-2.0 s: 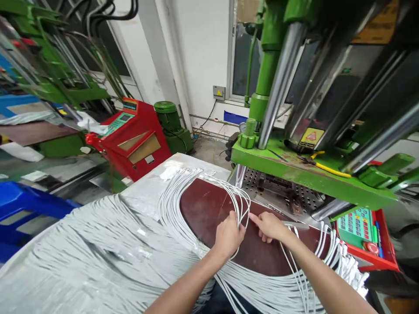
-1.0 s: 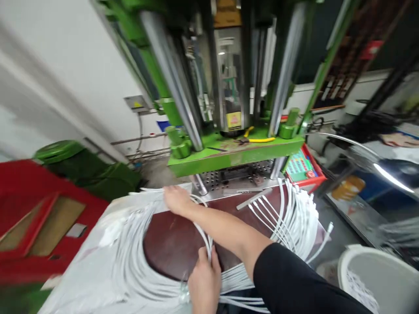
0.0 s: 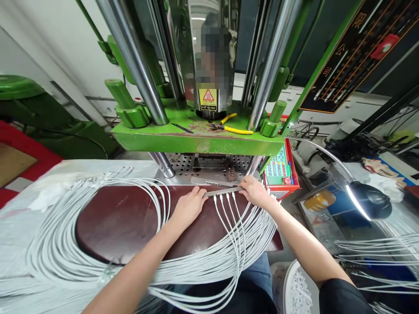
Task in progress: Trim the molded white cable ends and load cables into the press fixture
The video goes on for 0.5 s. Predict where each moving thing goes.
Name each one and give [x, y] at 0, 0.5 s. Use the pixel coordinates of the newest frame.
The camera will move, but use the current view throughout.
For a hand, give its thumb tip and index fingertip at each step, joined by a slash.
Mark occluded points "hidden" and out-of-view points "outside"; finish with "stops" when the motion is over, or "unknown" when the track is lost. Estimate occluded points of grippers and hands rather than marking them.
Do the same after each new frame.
slim metal fixture bar: [224, 191] [229, 180]
left hand: [205, 196]/[205, 194] [227, 204]/[227, 197]
right hand: [241, 190]/[239, 187] [236, 180]/[233, 181]

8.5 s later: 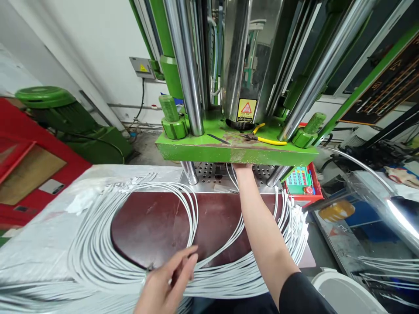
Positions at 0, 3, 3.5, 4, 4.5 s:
bunch of four white cables: [237, 229] [242, 215] [242, 215] [242, 215] [236, 219]
bunch of looped white cables: [193, 220] [193, 220] [193, 220] [193, 220] [178, 216]
right hand: [224, 156]/[228, 152] [282, 261]/[281, 243] [283, 263]/[279, 270] [286, 242]/[286, 262] [232, 199]/[237, 215]

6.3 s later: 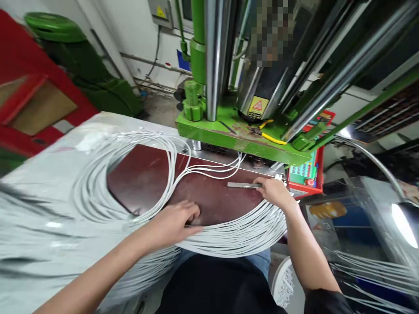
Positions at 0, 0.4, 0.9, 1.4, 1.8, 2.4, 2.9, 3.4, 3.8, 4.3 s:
slim metal fixture bar: [244, 185] [253, 185] stops
bunch of four white cables: hidden hidden [233, 212] [231, 218] [233, 221] [225, 211] [254, 255] [280, 237] [269, 228] [261, 224]
left hand: [201, 222]/[194, 219] [203, 234]/[196, 235] [205, 212]/[195, 225] [206, 234]/[199, 234] [206, 230]/[194, 239] [190, 215]/[180, 223] [273, 242]/[269, 251] [288, 225]/[289, 232] [273, 202]/[275, 206] [268, 201]/[268, 202]
right hand: [258, 187]/[254, 183] [228, 217]/[227, 208] [265, 193]/[265, 204] [265, 189]/[270, 196] [263, 192]/[267, 196] [252, 228]/[254, 210] [248, 216]/[252, 217] [271, 182]/[256, 190] [263, 183]/[249, 184] [260, 185]/[248, 174]

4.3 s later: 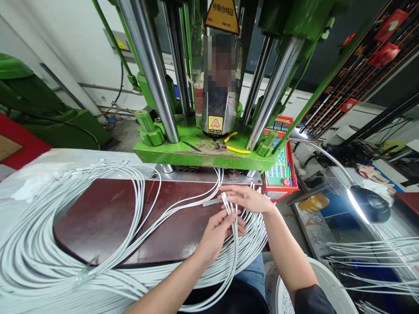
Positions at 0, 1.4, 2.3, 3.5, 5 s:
slim metal fixture bar: [213, 201] [218, 196] [237, 190] stops
bunch of four white cables: [235, 239] [225, 242] [219, 245] [221, 242] [223, 242]
left hand: [238, 212]/[241, 213] [225, 204]/[228, 207] [239, 207]/[236, 220] [242, 205]/[236, 210] [232, 198]/[231, 201]
right hand: [227, 198]/[217, 189] [223, 198]/[221, 195] [233, 184]/[226, 182] [233, 185]/[227, 185] [234, 187]/[226, 186]

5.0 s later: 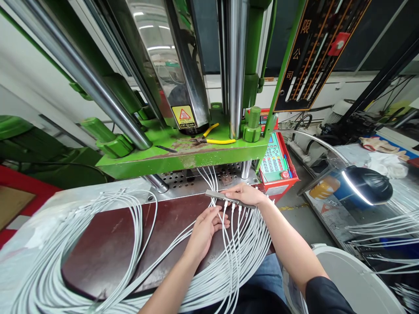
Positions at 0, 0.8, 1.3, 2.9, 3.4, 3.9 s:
slim metal fixture bar: [230, 199] [229, 199] [230, 200] [210, 208] stops
bunch of four white cables: [189, 229] [189, 229] [189, 229] [194, 202] [190, 197] [195, 230]
bunch of four white cables: [232, 249] [228, 248] [228, 248] [245, 247] stops
left hand: [223, 207]/[224, 209] [220, 211]/[217, 219] [221, 209]/[217, 218] [208, 174]/[211, 173] [205, 174]/[210, 171] [213, 211]/[221, 211]
right hand: [225, 195]/[219, 194] [223, 196]/[218, 195] [223, 196]/[217, 196] [215, 183]/[213, 185] unknown

